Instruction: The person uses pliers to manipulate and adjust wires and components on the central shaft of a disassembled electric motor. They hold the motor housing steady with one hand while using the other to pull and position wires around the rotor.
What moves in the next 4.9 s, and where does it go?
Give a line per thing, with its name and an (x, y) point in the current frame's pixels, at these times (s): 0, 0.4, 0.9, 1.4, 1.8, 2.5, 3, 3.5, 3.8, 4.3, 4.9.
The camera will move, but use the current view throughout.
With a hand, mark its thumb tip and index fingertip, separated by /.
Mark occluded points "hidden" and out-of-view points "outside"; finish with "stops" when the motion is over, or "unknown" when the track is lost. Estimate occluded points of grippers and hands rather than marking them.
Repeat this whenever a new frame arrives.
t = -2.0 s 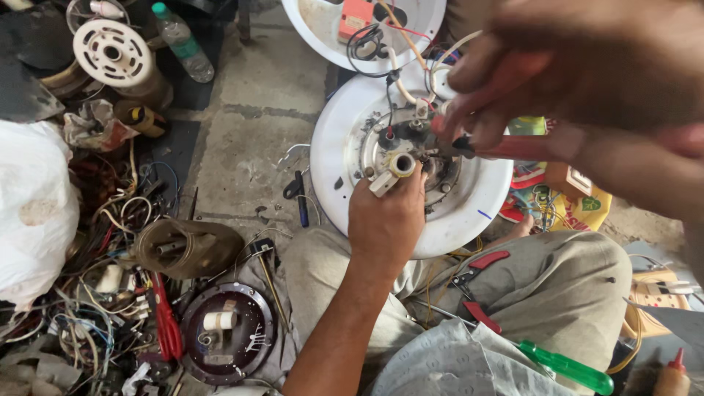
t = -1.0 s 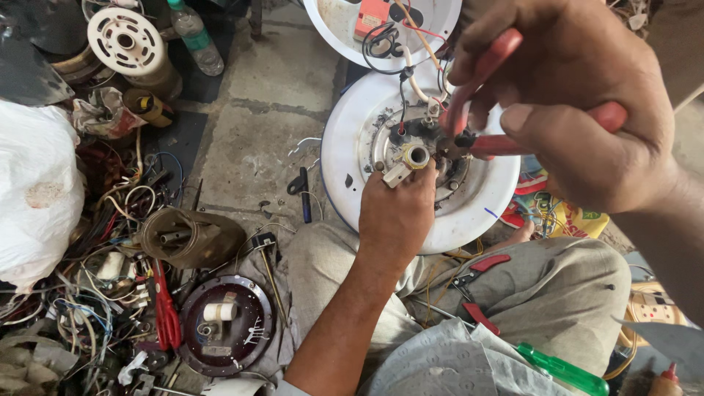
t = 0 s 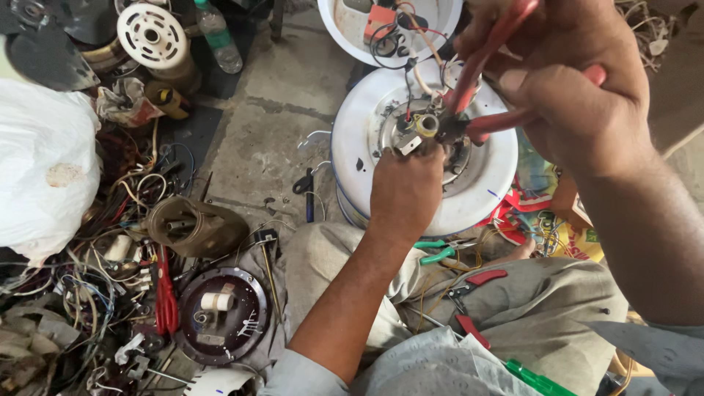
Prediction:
large red-handled combination pliers: (482, 105) (536, 89) (503, 89) (495, 86) (490, 92) (504, 88) hidden hidden hidden hidden (510, 79)
left hand: (439, 154)/(437, 153) (441, 152)/(435, 161) (440, 153)/(434, 159) (440, 151)/(432, 152) (439, 151)/(432, 153) (440, 149)/(434, 159) (432, 165)/(437, 167) (442, 167)/(438, 157) (390, 154)/(381, 136) (446, 152)/(438, 106) (434, 155)/(427, 111)
right hand: (526, 90)/(513, 35) (673, 19)/(616, 6) (586, 50)/outside (565, 39)/outside (550, 48)/(522, 9) (563, 51)/(537, 28) (467, 147)/(455, 123) (459, 128)/(459, 117) (459, 126)/(459, 116) (463, 126)/(460, 117) (614, 13)/outside

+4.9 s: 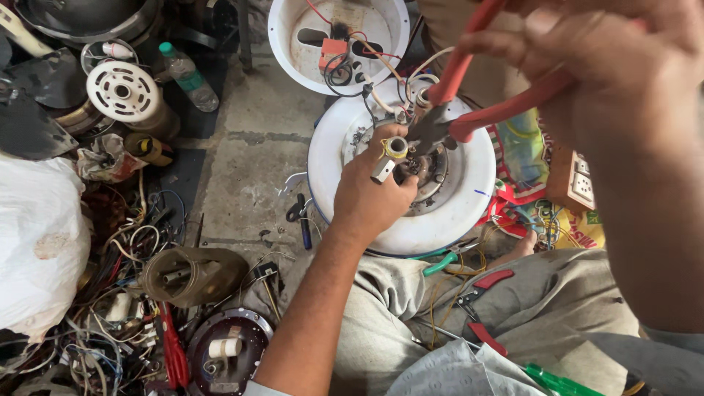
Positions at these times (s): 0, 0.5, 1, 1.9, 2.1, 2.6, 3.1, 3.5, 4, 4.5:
large red-handled combination pliers: (466, 103) (445, 112) (448, 124) (429, 114) (428, 110) (430, 119) (420, 117) (427, 119) (416, 121) (421, 109)
left hand: (416, 173)/(401, 132) (419, 172)/(401, 134) (414, 178)/(393, 139) (414, 174)/(397, 139) (413, 176)/(403, 142) (412, 176)/(407, 149) (414, 184)/(393, 130) (430, 169)/(403, 140) (420, 162)/(403, 156) (431, 181)/(408, 141)
right hand: (553, 30)/(539, 0) (487, 71)/outside (499, 73)/(520, 10) (499, 71)/(467, 23) (499, 65)/(443, 21) (466, 80)/(442, 41) (465, 97)/(432, 63) (444, 97)/(416, 55) (467, 113)/(431, 73) (454, 82)/(413, 54)

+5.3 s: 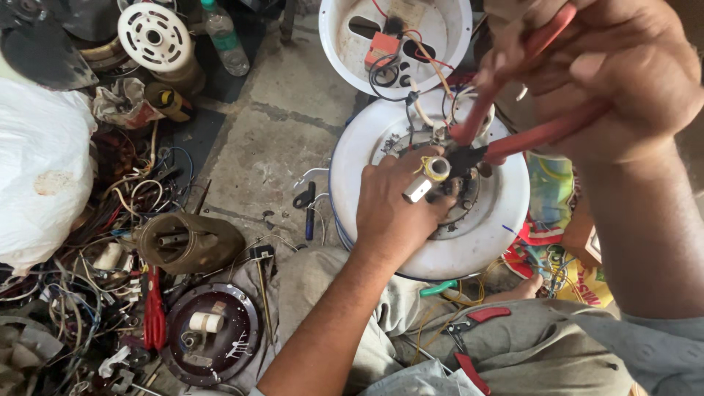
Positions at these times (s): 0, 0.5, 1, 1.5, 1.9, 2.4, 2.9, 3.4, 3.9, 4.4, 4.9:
large red-handled combination pliers: (493, 130) (496, 122) (493, 120) (498, 122) (498, 136) (502, 147) (502, 146) (528, 135) (502, 137) (493, 132) (493, 136)
left hand: (450, 206)/(444, 161) (458, 187)/(447, 137) (450, 193)/(437, 155) (455, 197)/(444, 166) (453, 195)/(432, 159) (456, 197)/(446, 173) (460, 195)/(448, 171) (457, 191)/(441, 172) (457, 193)/(434, 157) (455, 194)/(436, 164) (458, 193)/(441, 171)
right hand: (575, 82)/(547, 47) (608, 35)/(547, 48) (597, 34)/(549, 31) (606, 57)/(554, 27) (603, 99)/(574, 27) (592, 106)/(604, 33) (566, 104)/(598, 44) (662, 71)/outside (615, 109)/(581, 10) (603, 103)/(549, 29) (584, 111)/(525, 40)

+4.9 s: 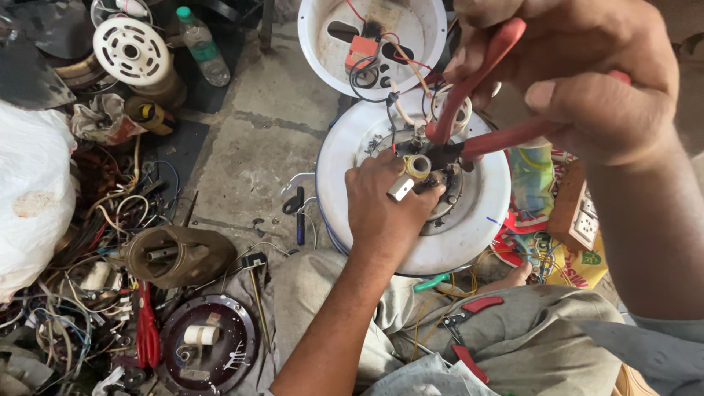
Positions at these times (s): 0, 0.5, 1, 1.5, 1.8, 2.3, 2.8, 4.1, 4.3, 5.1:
large red-handled combination pliers: (469, 130) (464, 126) (456, 127) (458, 121) (453, 123) (469, 144) (463, 164) (512, 138) (478, 145) (491, 131)
right hand: (553, 101)/(492, 35) (542, 83)/(481, 18) (525, 82)/(495, 38) (531, 76)/(495, 49) (530, 88)/(485, 68) (545, 116)/(513, 45) (535, 125)/(533, 60) (644, 100)/(635, 60) (582, 79)/(553, 85) (601, 78)/(556, 87)

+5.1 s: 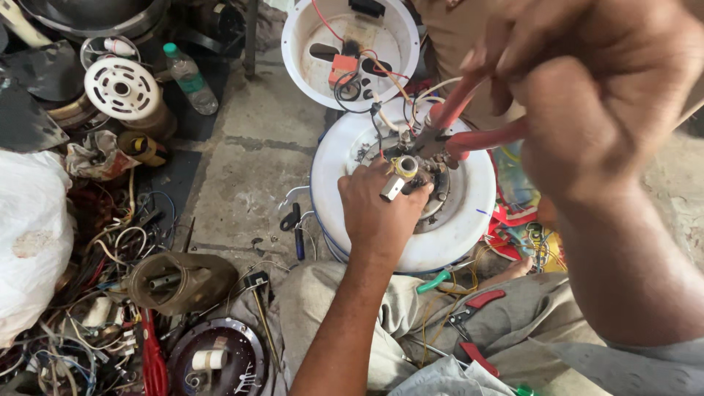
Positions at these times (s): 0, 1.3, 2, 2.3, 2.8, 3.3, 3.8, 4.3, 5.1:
large red-handled combination pliers: (462, 125) (440, 143) (440, 136) (445, 141) (451, 139) (443, 147) (449, 150) (427, 134) (610, 274)
left hand: (430, 188)/(408, 172) (430, 185)/(410, 169) (433, 182)/(409, 162) (431, 185)/(408, 164) (430, 185)/(412, 170) (433, 189)/(409, 167) (432, 188)/(408, 168) (429, 181)/(407, 164) (431, 206)/(409, 200)
right hand: (548, 71)/(510, 82) (494, 81)/(464, 39) (491, 61)/(485, 47) (521, 82)/(506, 35) (533, 89)/(483, 35) (483, 82)/(463, 60) (487, 78)/(482, 66) (479, 83)/(491, 69) (556, 232)/(560, 228)

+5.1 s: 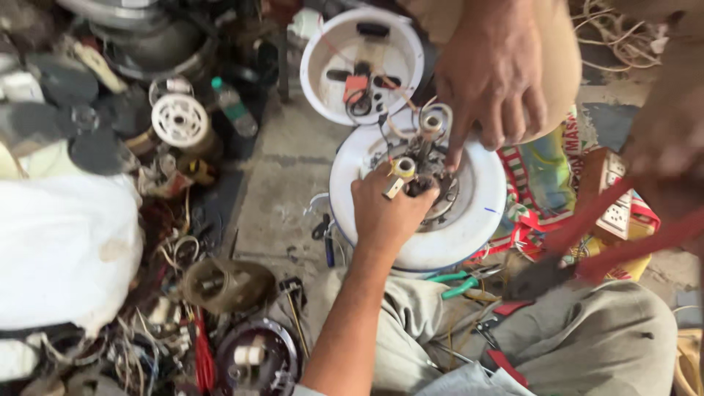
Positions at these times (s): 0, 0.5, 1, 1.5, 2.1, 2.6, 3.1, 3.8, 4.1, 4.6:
large red-handled combination pliers: (583, 253) outside (585, 352) (585, 352) (585, 352) (585, 352) (585, 352) (585, 352) (537, 338) (629, 345)
green-handled needle-nose pliers: (462, 282) (462, 282) (462, 282) (451, 255) (341, 252) (324, 139) (346, 137) (351, 148) stops
left hand: (434, 183)/(412, 175) (409, 191)/(409, 182) (396, 101)/(412, 86) (449, 315)/(464, 294) (333, 258)/(324, 244) (286, 153)/(303, 140) (317, 143)/(323, 137) (318, 150)/(321, 137) (321, 155)/(326, 134) (327, 152)/(326, 138)
right hand: (565, 215)/(570, 211) (678, 390)/(679, 386) (612, 320)/(611, 298) (469, 252)/(460, 238) (579, 272)/(588, 244) (566, 305)/(566, 274) (554, 305)/(553, 277) (583, 355)/(598, 329) (553, 373)/(565, 341) (555, 303)/(540, 269)

